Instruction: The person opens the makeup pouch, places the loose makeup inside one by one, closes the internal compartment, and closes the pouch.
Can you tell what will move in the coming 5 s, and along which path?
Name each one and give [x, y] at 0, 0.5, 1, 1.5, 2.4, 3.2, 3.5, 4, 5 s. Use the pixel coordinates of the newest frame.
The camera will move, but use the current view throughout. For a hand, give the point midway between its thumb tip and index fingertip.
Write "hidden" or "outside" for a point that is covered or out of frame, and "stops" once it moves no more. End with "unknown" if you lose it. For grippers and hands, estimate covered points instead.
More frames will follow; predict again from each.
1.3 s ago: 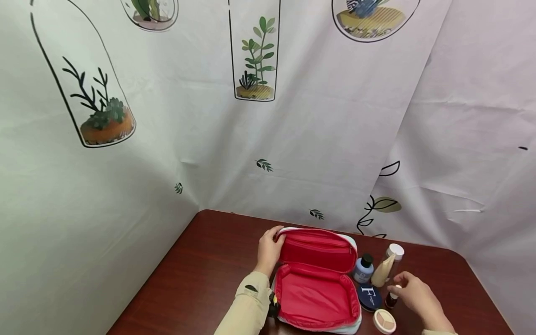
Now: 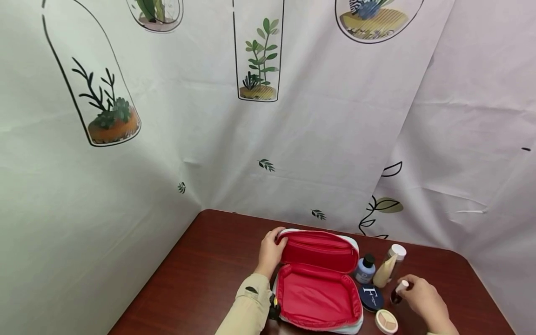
small dark bottle with white cap: [394, 292] [392, 287] [389, 287] [385, 285] [376, 281] [363, 271] [356, 267] [349, 261] [324, 244]

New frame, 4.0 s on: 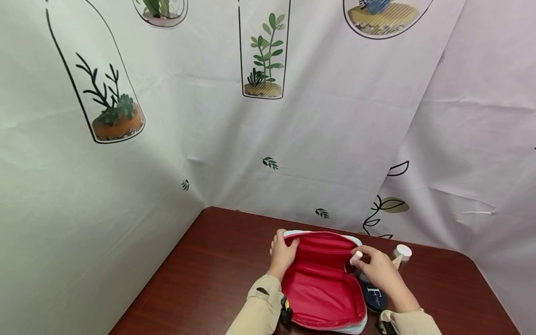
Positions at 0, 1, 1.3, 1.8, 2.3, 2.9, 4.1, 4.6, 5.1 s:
small dark bottle with white cap: [353, 262] [329, 244] [322, 242] [316, 244] [314, 244] [307, 244] [298, 248] stops
right hand: [352, 261] [328, 245] [320, 245] [316, 246] [313, 244] [308, 244] [296, 247] stops

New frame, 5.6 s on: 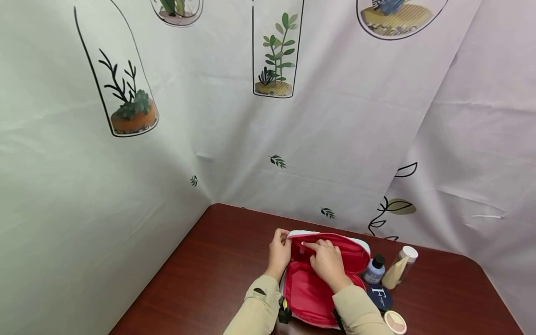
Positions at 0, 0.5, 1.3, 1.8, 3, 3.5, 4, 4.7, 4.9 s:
round navy compact with letter F: [380, 298] [380, 298] [380, 298] [378, 298] [379, 291] [374, 282] [370, 282] [358, 276] [357, 276]
right hand: [306, 253] [306, 256] [365, 283] [373, 303] [376, 295] [371, 286] [367, 285] [352, 281] [351, 279]

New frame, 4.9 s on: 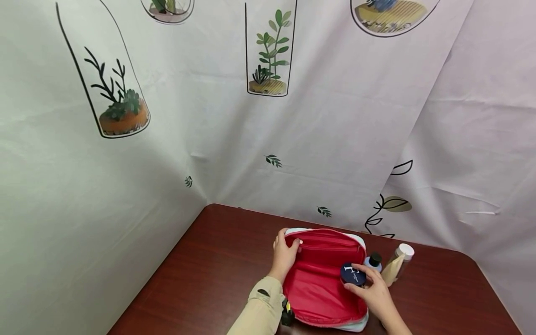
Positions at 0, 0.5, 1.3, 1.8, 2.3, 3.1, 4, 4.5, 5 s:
round navy compact with letter F: [353, 275] [350, 275] [349, 272] [345, 265] [345, 262] [330, 246] [317, 239] [318, 242] [316, 250]
right hand: [348, 278] [346, 276] [350, 266] [345, 261] [344, 260] [329, 246] [318, 242] [319, 243] [317, 252]

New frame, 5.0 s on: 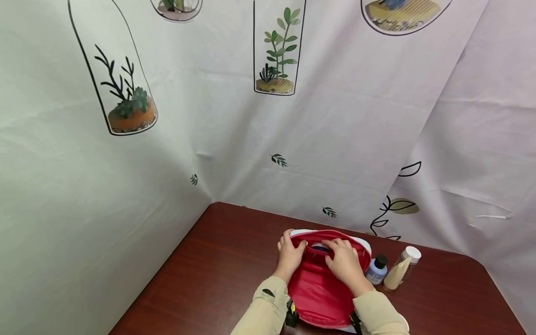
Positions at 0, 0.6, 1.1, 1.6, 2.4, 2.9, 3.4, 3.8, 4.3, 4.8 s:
round cream concealer palette: hidden hidden [394, 322] [388, 313] [380, 299] [377, 284] [373, 272] [370, 268] [361, 254] [351, 246]
right hand: [322, 252] [324, 261] [355, 272] unknown

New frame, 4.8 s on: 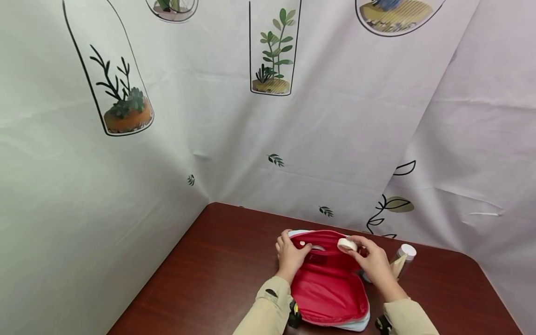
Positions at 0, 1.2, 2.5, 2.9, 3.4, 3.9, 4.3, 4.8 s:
round cream concealer palette: [348, 245] [335, 250] hidden hidden [338, 263] stops
left hand: [298, 240] [296, 241] [295, 240] [296, 240] [288, 237] stops
right hand: [348, 249] [334, 254] [336, 264] [336, 267] [342, 257] [377, 252] [399, 260] [402, 269]

